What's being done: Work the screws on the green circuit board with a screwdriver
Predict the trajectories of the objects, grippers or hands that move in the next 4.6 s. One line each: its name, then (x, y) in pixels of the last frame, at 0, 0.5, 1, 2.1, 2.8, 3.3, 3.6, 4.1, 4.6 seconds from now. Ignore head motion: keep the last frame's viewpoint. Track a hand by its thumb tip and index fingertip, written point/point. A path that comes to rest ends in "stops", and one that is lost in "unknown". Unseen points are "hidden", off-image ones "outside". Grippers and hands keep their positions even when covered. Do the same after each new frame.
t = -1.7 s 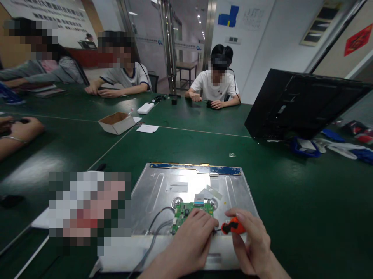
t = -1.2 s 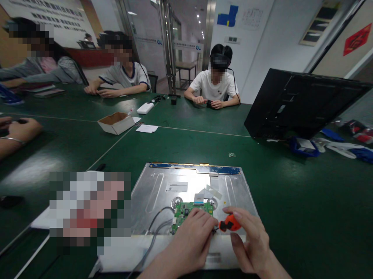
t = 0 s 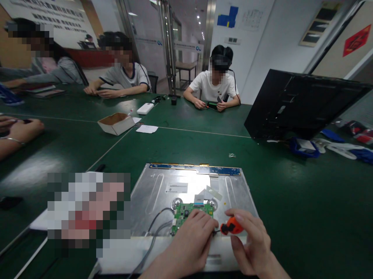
right hand: (238, 236)/(236, 218) (232, 232)/(235, 221) (231, 232)/(236, 219) (230, 238)/(229, 230) (236, 245)/(229, 224) (234, 242)/(233, 223) (234, 231)/(237, 222) (239, 235)/(237, 218) (241, 235)/(232, 215)

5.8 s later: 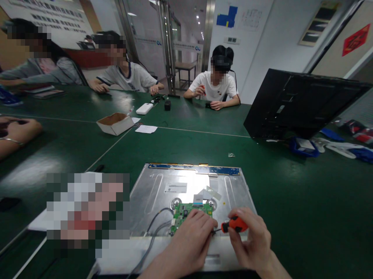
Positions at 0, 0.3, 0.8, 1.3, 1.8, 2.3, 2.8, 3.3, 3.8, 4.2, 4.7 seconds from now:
orange and black screwdriver: (231, 226) (230, 227) (229, 229) (230, 229) (227, 223) (223, 231) (226, 223) stops
right hand: (236, 229)/(237, 214) (234, 235)/(233, 219) (232, 236)/(232, 217) (228, 227)/(234, 217) (231, 229)/(225, 217) (212, 232)/(224, 231) (216, 227)/(227, 223) (221, 225)/(224, 221) (224, 224)/(220, 221) (221, 220)/(223, 220) (222, 225)/(226, 227)

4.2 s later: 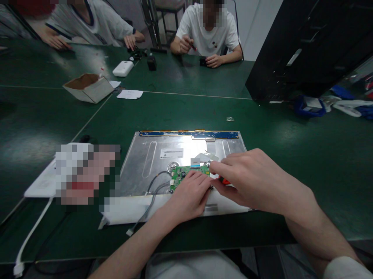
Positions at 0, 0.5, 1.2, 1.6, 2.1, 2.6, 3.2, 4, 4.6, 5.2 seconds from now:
right hand: (216, 178)/(218, 178) (217, 183)/(221, 184) (226, 186)/(216, 178) (226, 183)/(215, 178) (218, 179)/(217, 176) (216, 178)/(219, 171) (223, 183)/(218, 179) (218, 180)/(215, 175) (218, 188)/(215, 178) (218, 182)/(216, 176)

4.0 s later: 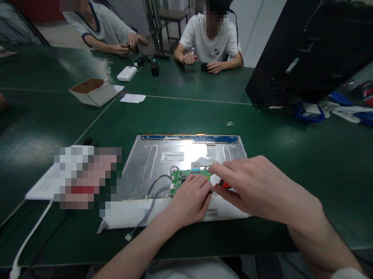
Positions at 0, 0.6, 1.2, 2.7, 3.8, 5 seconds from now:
right hand: (219, 185)/(215, 180) (219, 193)/(215, 183) (218, 187)/(216, 181) (222, 190)/(218, 185) (223, 190)/(222, 189) (225, 194)/(221, 188)

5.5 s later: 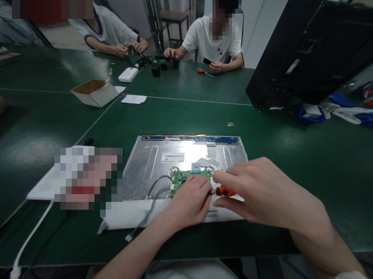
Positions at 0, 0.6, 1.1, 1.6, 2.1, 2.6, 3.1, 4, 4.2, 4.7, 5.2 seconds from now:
right hand: (222, 195)/(220, 189) (225, 196)/(221, 188) (221, 192)/(222, 187) (220, 192)/(220, 185) (222, 189)/(220, 187) (224, 189)/(219, 186) (220, 189)/(216, 186) (219, 188)/(217, 187) (222, 190)/(214, 187) (228, 191)/(217, 187) (220, 193)/(216, 188)

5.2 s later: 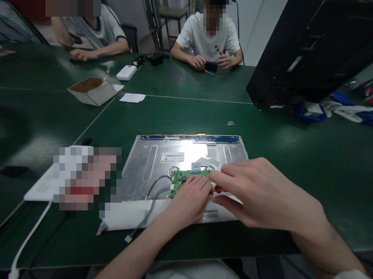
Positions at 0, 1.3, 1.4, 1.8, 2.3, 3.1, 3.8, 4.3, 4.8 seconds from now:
orange and black screwdriver: (219, 188) (221, 189) (223, 187) (239, 175) (275, 170) (240, 191) (258, 182) (275, 175) (287, 174)
silver LCD panel with green circuit board: (188, 175) (188, 175) (188, 175) (188, 175) (188, 175) (188, 177) (222, 178) (250, 178) (263, 175)
left hand: (208, 195)/(211, 193) (211, 194)/(211, 194) (211, 194)/(213, 193) (211, 196)/(213, 194) (209, 203)/(216, 197) (137, 209)/(141, 184) (178, 215)/(186, 188) (215, 218)/(220, 188) (233, 212)/(231, 183)
right hand: (220, 194)/(217, 189) (220, 190)/(217, 187) (220, 189)/(217, 184) (231, 179)/(232, 167) (257, 172)/(268, 173) (236, 186)/(233, 176) (252, 179)/(252, 175) (268, 170)/(266, 172) (281, 173)/(277, 170)

